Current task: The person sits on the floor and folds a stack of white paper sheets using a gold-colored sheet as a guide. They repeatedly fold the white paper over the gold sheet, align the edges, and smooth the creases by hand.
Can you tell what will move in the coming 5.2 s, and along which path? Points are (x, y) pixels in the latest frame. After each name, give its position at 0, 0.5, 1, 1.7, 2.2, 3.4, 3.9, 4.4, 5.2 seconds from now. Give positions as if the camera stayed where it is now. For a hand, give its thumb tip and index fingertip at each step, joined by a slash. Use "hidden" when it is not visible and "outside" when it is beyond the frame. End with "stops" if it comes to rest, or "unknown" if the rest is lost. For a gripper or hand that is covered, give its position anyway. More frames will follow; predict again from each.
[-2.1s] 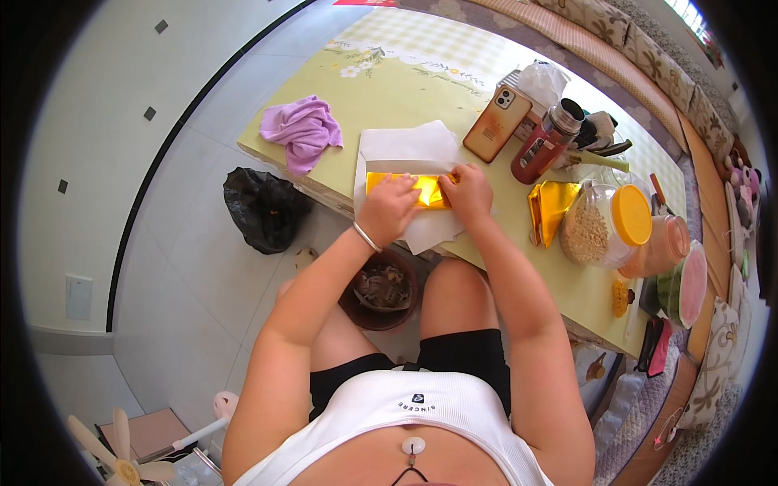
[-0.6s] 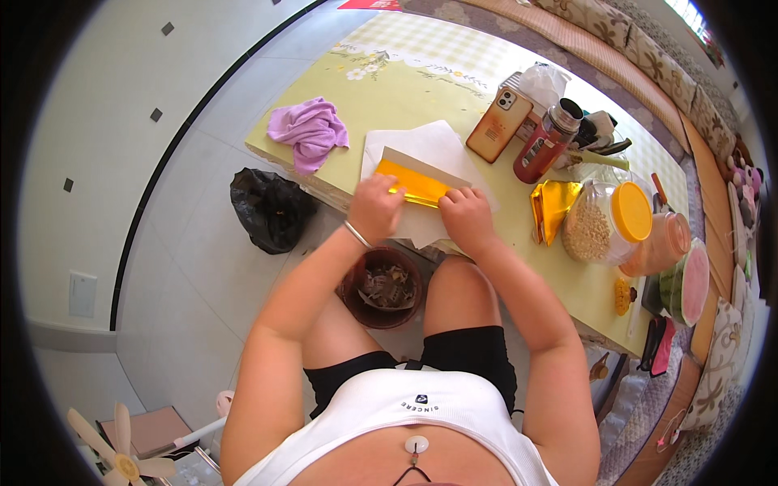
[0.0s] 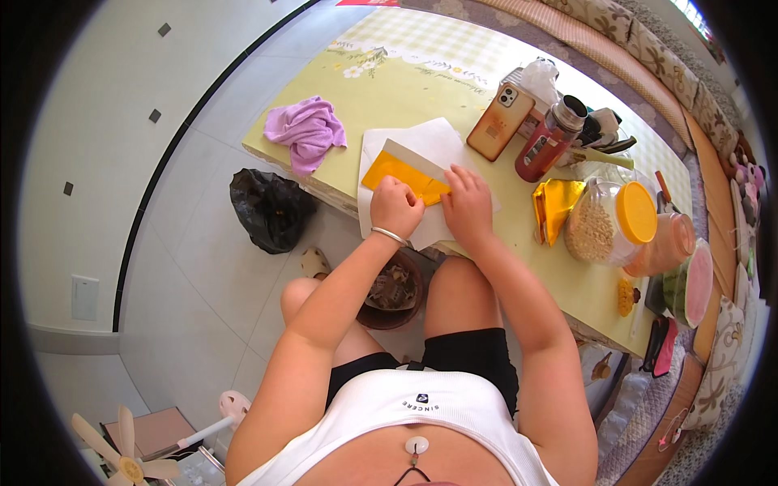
gold foil paper sheet: (410, 175) (413, 175) (411, 188) (416, 193) (416, 193) (419, 194) (424, 197) (422, 197) (407, 172)
left hand: (418, 200)/(410, 205) (405, 203)/(399, 203) (380, 207)/(388, 196) (385, 200)/(377, 199) (389, 200)/(376, 202) (392, 199)/(385, 189) (403, 219)/(404, 202) (404, 230)/(430, 208) (376, 193)/(375, 191)
right hand: (438, 195)/(448, 172) (413, 245)/(416, 196) (429, 238)/(423, 215) (420, 206)/(427, 206) (422, 205)/(426, 201) (442, 187)/(438, 178) (442, 193)/(437, 168) (441, 205)/(441, 166) (451, 177)/(451, 163)

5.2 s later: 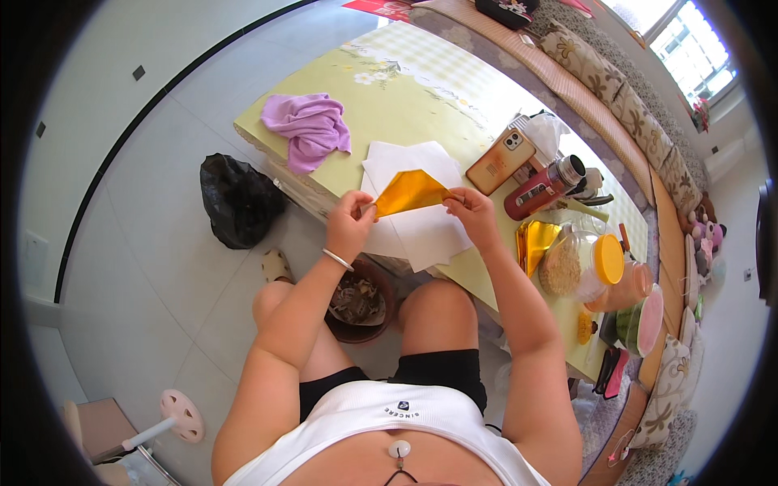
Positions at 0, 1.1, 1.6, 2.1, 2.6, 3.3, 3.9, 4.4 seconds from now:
gold foil paper sheet: (411, 192) (400, 194) (394, 197) (383, 172) (526, 236) (537, 243) stops
left hand: (373, 206)/(372, 204) (364, 211)/(364, 201) (359, 211)/(356, 210) (345, 205)/(339, 201) (500, 243)/(492, 238) (401, 231)/(413, 211) (388, 251)/(398, 238) (383, 221)/(381, 213)
right hand: (446, 204)/(447, 190) (445, 200)/(442, 193) (435, 204)/(433, 200) (419, 219)/(420, 209) (401, 220)/(404, 210) (421, 224)/(417, 209) (419, 256)/(417, 222) (454, 227)/(454, 222)

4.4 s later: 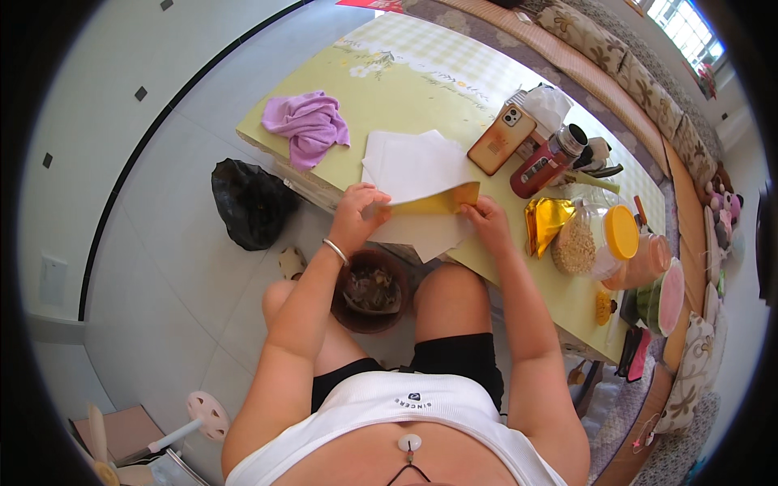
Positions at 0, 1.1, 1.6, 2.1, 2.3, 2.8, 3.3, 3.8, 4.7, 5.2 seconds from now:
left hand: (388, 209)/(385, 201) (390, 181)/(392, 164) (395, 236)/(394, 189) (373, 179)/(371, 163) (381, 176)/(377, 169) (379, 179)/(375, 181) (384, 203)/(373, 199) (385, 204)/(376, 201) (396, 232)/(394, 202) (419, 210)/(416, 211)
right hand: (462, 210)/(461, 205) (458, 194)/(469, 192) (420, 233)/(439, 194) (450, 187)/(465, 173) (458, 189)/(466, 177) (461, 189)/(462, 196) (462, 209)/(466, 214) (460, 210)/(467, 199) (460, 230)/(458, 214) (456, 219)/(455, 212)

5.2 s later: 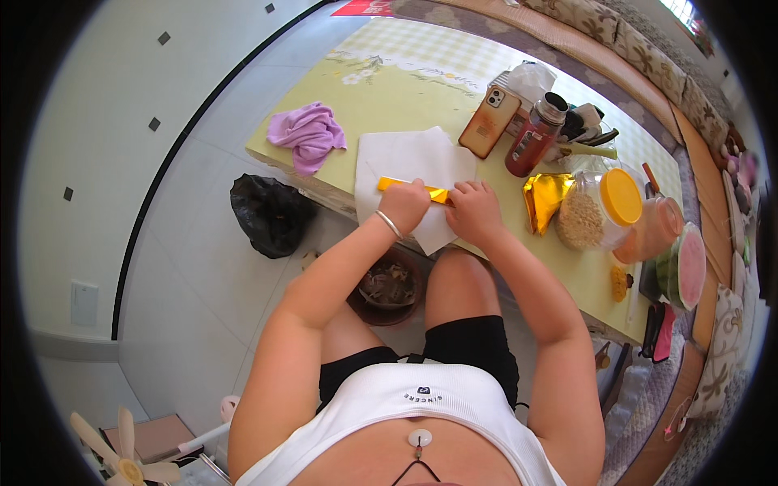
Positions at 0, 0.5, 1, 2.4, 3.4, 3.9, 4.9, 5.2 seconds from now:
gold foil paper sheet: (424, 187) (407, 180) (412, 188) (426, 184) (421, 185) (424, 184) (418, 175) (418, 170)
left hand: (419, 201)/(417, 203) (403, 188)/(405, 180) (429, 246)/(435, 221) (425, 205)/(414, 177) (435, 226)/(429, 187) (425, 232)/(427, 190) (427, 212)/(426, 202) (424, 207)/(419, 203)
right hand: (455, 206)/(454, 199) (458, 219)/(447, 201) (460, 225)/(444, 198) (438, 177)/(448, 178) (454, 177)/(461, 178) (423, 229)/(441, 186) (443, 208)/(444, 206) (442, 198)/(445, 194)

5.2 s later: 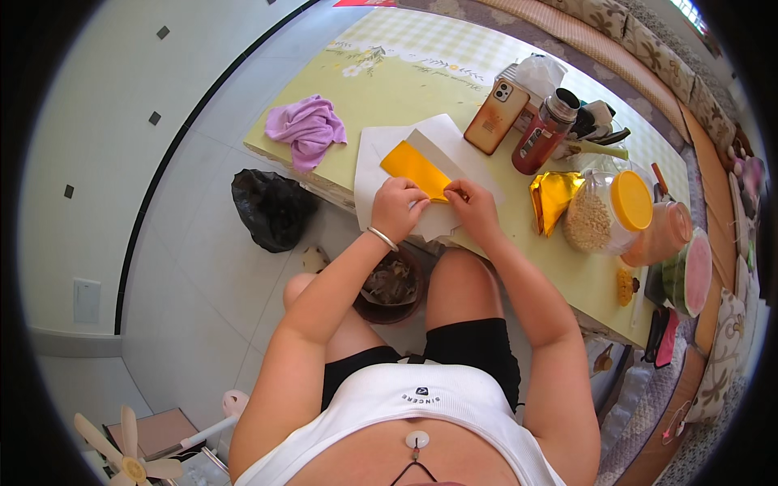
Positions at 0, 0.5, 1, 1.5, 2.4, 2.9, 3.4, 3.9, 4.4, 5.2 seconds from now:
gold foil paper sheet: (421, 166) (420, 165) (420, 164) (418, 179) (420, 184) (422, 184) (419, 185) (421, 191) stops
left hand: (426, 204)/(421, 200) (428, 194)/(420, 196) (429, 191)/(420, 198) (392, 201)/(404, 183) (400, 186)/(390, 181) (403, 186)/(393, 180) (398, 203)/(405, 191) (402, 198)/(407, 182) (402, 183)/(406, 167) (398, 203)/(394, 186)
right hand: (445, 195)/(448, 191) (439, 212)/(447, 181) (420, 236)/(439, 190) (428, 239)/(427, 202) (417, 202)/(425, 199) (423, 202)/(412, 182) (426, 199)/(422, 177) (446, 183)/(443, 176) (441, 176)/(424, 156) (462, 193)/(456, 176)

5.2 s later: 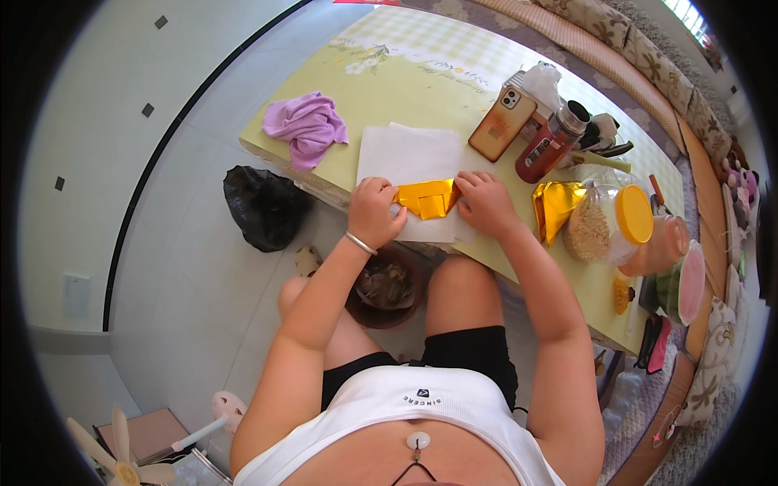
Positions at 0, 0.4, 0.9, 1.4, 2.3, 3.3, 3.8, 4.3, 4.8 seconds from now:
gold foil paper sheet: (427, 198) (430, 204) (417, 169) (418, 174) (477, 178) (552, 208) stops
stack of white paper sheets: (411, 164) (411, 164) (411, 164) (411, 164) (418, 175) (406, 179) (416, 193) (407, 180) (407, 172)
left hand: (401, 208)/(397, 190) (400, 211)/(397, 200) (381, 182)/(382, 180) (379, 184)/(379, 181) (433, 208)/(428, 201) (478, 221)/(479, 201) (405, 228)/(411, 202) (370, 184)/(379, 169) (381, 186)/(378, 165)
right hand: (465, 200)/(459, 182) (472, 205)/(464, 190) (461, 174)/(465, 172) (466, 178)/(461, 176) (439, 214)/(437, 196) (421, 221)/(431, 203) (446, 205)/(445, 190) (449, 199)/(456, 183) (443, 187)/(454, 183)

